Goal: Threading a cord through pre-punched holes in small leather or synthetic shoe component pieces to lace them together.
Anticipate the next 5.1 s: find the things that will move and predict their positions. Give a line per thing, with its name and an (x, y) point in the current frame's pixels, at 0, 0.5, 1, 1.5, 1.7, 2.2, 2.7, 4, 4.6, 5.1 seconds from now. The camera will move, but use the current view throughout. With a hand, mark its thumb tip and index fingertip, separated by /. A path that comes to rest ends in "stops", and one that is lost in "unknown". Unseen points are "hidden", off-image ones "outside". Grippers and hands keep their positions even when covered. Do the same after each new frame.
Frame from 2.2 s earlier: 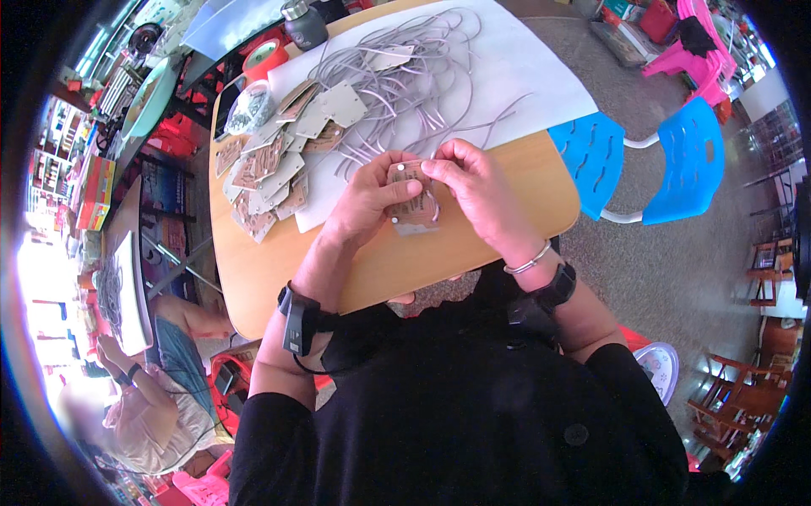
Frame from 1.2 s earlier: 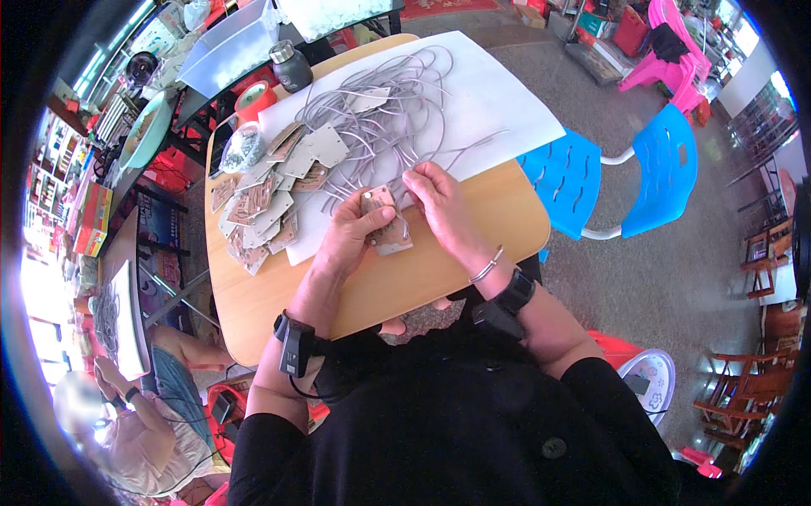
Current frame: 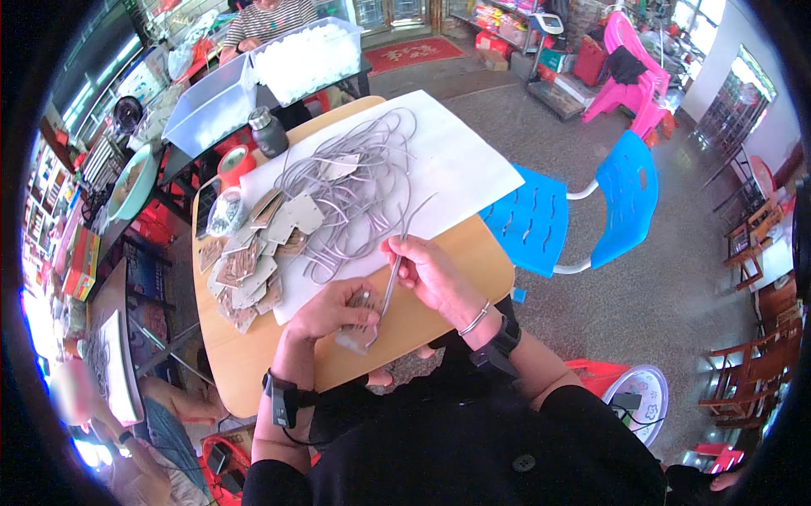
brown and grey punched leather piece: (359, 325) (352, 312) (360, 272) (364, 281) (362, 278) (360, 273) (355, 275) (352, 275) (361, 280) (337, 291)
grey lacing cord: (399, 256) (414, 234) (371, 252) stops
left hand: (378, 318)/(379, 300) (365, 309)/(368, 291) (347, 258)/(353, 246) (357, 263)/(362, 249) (353, 263)/(356, 250) (346, 259)/(350, 242) (343, 262)/(346, 249) (335, 252)/(346, 244) (356, 260)/(364, 249) (346, 270)/(344, 270)
right hand: (394, 239)/(385, 249) (436, 199)/(422, 205) (375, 259)/(373, 263) (372, 268)/(376, 273) (369, 265)/(372, 269) (372, 258)/(370, 260) (364, 273)/(360, 272) (355, 281)/(357, 281) (370, 245)/(369, 247) (378, 237)/(374, 237)

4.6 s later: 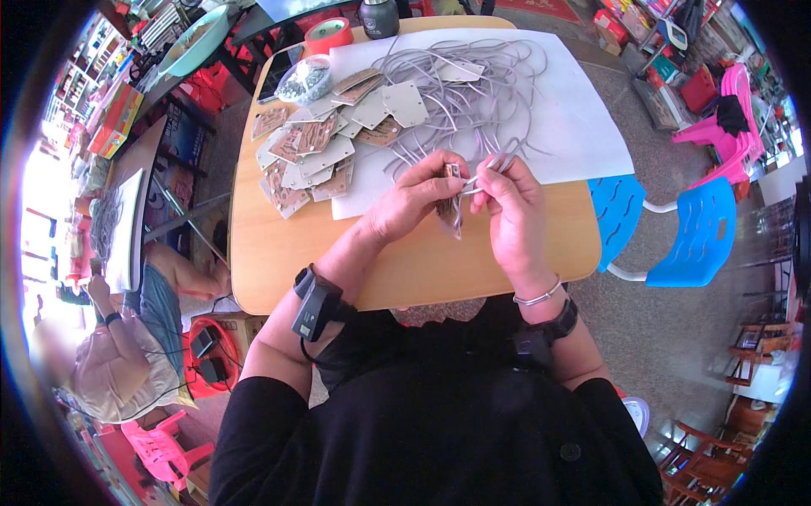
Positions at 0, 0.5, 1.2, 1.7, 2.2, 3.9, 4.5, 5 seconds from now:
brown and grey punched leather piece: (451, 205) (419, 208) (412, 197) (433, 208) (441, 209) (448, 202) (449, 193) (448, 193)
grey lacing cord: (488, 173) (480, 176) (525, 173) (537, 168) (515, 128) (457, 190) (463, 178) (459, 181)
left hand: (457, 181)/(465, 172) (439, 188)/(433, 186) (423, 178)/(426, 175) (443, 178)/(456, 180) (448, 162)/(467, 173) (444, 155)/(456, 163) (448, 154)/(459, 159) (449, 157)/(454, 153)
right hand: (486, 171)/(483, 173) (496, 166)/(490, 164) (563, 170)/(559, 167) (609, 151)/(600, 145) (580, 69)/(571, 57) (461, 196)/(462, 205) (470, 195)/(476, 195) (468, 196)/(471, 196)

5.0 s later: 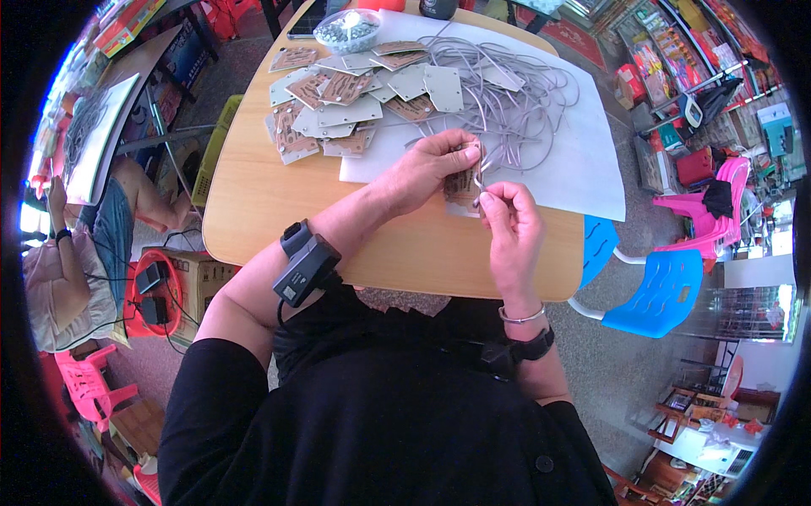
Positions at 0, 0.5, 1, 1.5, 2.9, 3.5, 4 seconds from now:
brown and grey punched leather piece: (463, 187) (463, 183) (461, 184) (463, 212) (476, 187) (485, 195) (487, 208)
grey lacing cord: (480, 180) (486, 183) (482, 188) (507, 190) (521, 166) (511, 191) (504, 197)
left hand: (475, 153)/(480, 151) (475, 163)/(480, 149) (475, 169)/(478, 156) (482, 202)/(487, 190) (479, 178)/(474, 176) (475, 164)/(483, 183) (471, 178)/(487, 185)
right hand: (485, 196)/(487, 197) (493, 196)/(488, 196) (495, 189)/(488, 194) (534, 162)/(528, 165) (567, 171)/(579, 174) (511, 209)/(514, 197) (511, 217)/(515, 204)

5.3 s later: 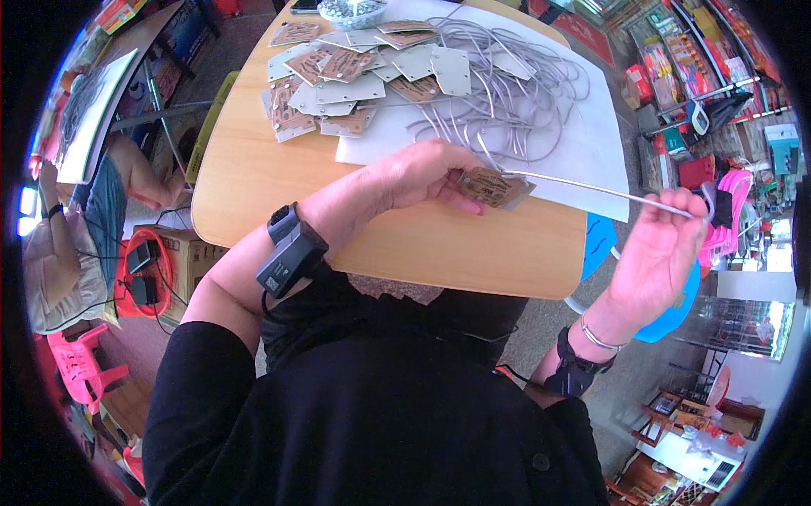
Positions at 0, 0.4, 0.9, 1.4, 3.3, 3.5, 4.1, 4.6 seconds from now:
brown and grey punched leather piece: (494, 187) (498, 174) (497, 171) (494, 164) (496, 150) stops
grey lacing cord: (596, 190) (502, 178) (488, 172) (486, 165) (480, 152) (480, 151) (478, 150) (480, 143)
left hand: (477, 166)/(490, 183) (473, 156)/(494, 170) (478, 150)/(496, 162) (478, 146)/(491, 160) (469, 138)/(481, 148) (468, 136)/(480, 145) stops
right hand: (702, 231)/(695, 200) (512, 197)/(511, 197) (493, 190)/(495, 194) (493, 176)/(497, 180) (492, 160)/(485, 165) (490, 161)/(481, 165) (488, 153)/(483, 157) (487, 152)/(488, 160)

